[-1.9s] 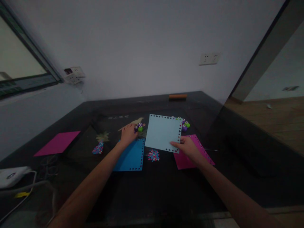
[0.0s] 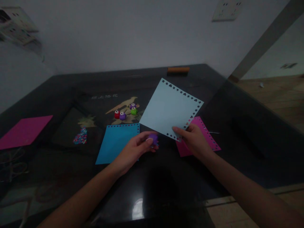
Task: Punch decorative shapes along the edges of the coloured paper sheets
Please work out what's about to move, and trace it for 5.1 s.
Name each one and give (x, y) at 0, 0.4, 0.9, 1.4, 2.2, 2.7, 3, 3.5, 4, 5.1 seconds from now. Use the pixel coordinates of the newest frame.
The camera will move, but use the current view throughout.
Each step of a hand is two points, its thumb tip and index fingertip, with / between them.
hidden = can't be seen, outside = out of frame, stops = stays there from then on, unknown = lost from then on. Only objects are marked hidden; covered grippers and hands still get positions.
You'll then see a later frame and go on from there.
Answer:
pale blue paper sheet: (171, 109) (172, 110) (167, 115) stops
left hand: (154, 139)/(157, 135) (159, 148)/(156, 140) (159, 149)/(156, 143) (156, 142)/(154, 141) (155, 140)/(156, 139) stops
right hand: (172, 128)/(171, 125) (171, 132)/(170, 130) (168, 134)/(168, 133) (166, 137)/(166, 134) (165, 138)/(166, 136) (164, 137)/(165, 135) stops

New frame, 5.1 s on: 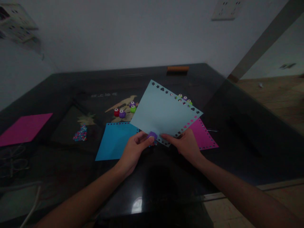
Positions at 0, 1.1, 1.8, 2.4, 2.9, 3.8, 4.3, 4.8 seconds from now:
pale blue paper sheet: (165, 113) (165, 113) (165, 112) (166, 112) (166, 111) (174, 106) stops
purple craft punch: (152, 136) (152, 137) (152, 136) (153, 136) (154, 137) (144, 133) stops
left hand: (155, 137)/(156, 135) (155, 138)/(155, 135) (154, 137)/(155, 132) (155, 137)/(155, 134) (157, 139)/(155, 137) (145, 131)/(152, 130) (146, 128)/(150, 131) (143, 126)/(148, 133)
right hand: (162, 134)/(164, 130) (162, 135)/(164, 131) (162, 135)/(163, 131) (162, 134)/(164, 133) (163, 133)/(164, 132) (168, 129)/(170, 129) stops

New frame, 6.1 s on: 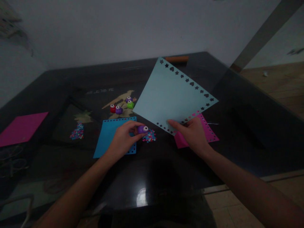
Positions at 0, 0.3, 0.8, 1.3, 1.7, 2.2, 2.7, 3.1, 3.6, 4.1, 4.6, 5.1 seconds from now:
pale blue paper sheet: (173, 98) (172, 97) (173, 102) (221, 98) (212, 109) (216, 109) (221, 107) (203, 117) (194, 126) stops
purple craft punch: (143, 130) (141, 128) (146, 130) (153, 123) (161, 102) (165, 100) (165, 100) stops
left hand: (146, 134)/(145, 127) (145, 132)/(144, 124) (148, 134)/(148, 127) (155, 128)/(155, 121) (163, 105)/(163, 101) (167, 103)/(166, 100) (167, 103)/(166, 98) (168, 119)/(173, 115) (169, 132)/(173, 125) (172, 135)/(174, 124) stops
right hand: (168, 121)/(172, 127) (173, 116)/(173, 126) (178, 111)/(178, 106) (220, 103)/(222, 100) (220, 107)/(218, 104) (225, 105)/(220, 104) (228, 105)/(227, 102) (212, 112)/(211, 109) (202, 119)/(201, 114) (200, 120)/(200, 115) stops

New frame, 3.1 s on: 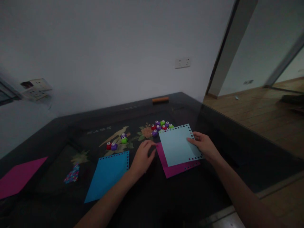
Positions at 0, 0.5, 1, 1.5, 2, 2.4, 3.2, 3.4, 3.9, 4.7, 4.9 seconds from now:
pale blue paper sheet: (180, 144) (176, 153) stops
left hand: (154, 150)/(158, 146) (157, 162)/(160, 154) (160, 165)/(161, 154) (162, 166)/(162, 153) (162, 166)/(161, 154) (163, 166)/(162, 154) (162, 166)/(161, 154) (162, 166)/(161, 153) (162, 166)/(161, 153) (139, 160)/(143, 150) (109, 161)/(112, 153)
right hand: (187, 139)/(187, 136) (182, 146)/(182, 142) (181, 147)/(181, 143) (182, 148)/(181, 143) (181, 148)/(181, 143) (181, 147)/(181, 142) (186, 146)/(184, 143) (186, 146)/(184, 143) (186, 146)/(184, 143) (187, 142)/(186, 139) (188, 141)/(187, 138)

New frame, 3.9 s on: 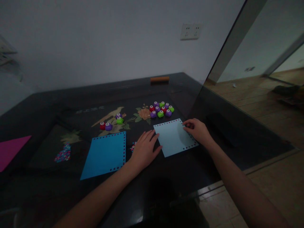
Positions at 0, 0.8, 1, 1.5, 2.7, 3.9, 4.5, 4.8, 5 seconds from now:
bright blue paper sheet: (106, 155) (106, 155) (106, 155) (106, 155) (106, 155) (104, 153) (100, 151) (97, 151) (98, 149)
left hand: (161, 146)/(159, 134) (137, 140)/(141, 131) (104, 141)/(107, 133) (96, 143)/(98, 134) (99, 148)/(99, 137) (95, 141)/(94, 136) (90, 139)/(88, 137) (86, 137)/(85, 137) (89, 139)/(92, 138)
right hand: (185, 128)/(183, 125) (187, 124)/(186, 122) (189, 123)/(187, 121) (192, 119)/(191, 118) (121, 139)/(121, 132) (121, 138)/(120, 132) (120, 134)/(121, 133) (115, 131)/(119, 130) (114, 128)/(119, 127)

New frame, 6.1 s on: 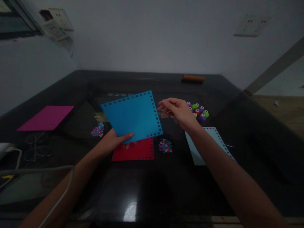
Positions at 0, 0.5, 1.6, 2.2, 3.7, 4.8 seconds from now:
bright blue paper sheet: (133, 117) (95, 100) (104, 105) (135, 114) (147, 127) (147, 127)
red craft punch: (133, 114) (133, 114) (138, 109) (170, 139) (171, 144) (173, 143)
left hand: (134, 135)/(131, 139) (115, 116)/(110, 112) (121, 120)/(120, 115) (149, 132)/(147, 132) (158, 148)/(157, 155) (158, 149)/(158, 156)
right hand: (162, 102)/(160, 106) (150, 115)/(149, 118) (132, 115)/(134, 110) (169, 141)/(165, 131) (167, 150)/(168, 141) (169, 148)/(170, 141)

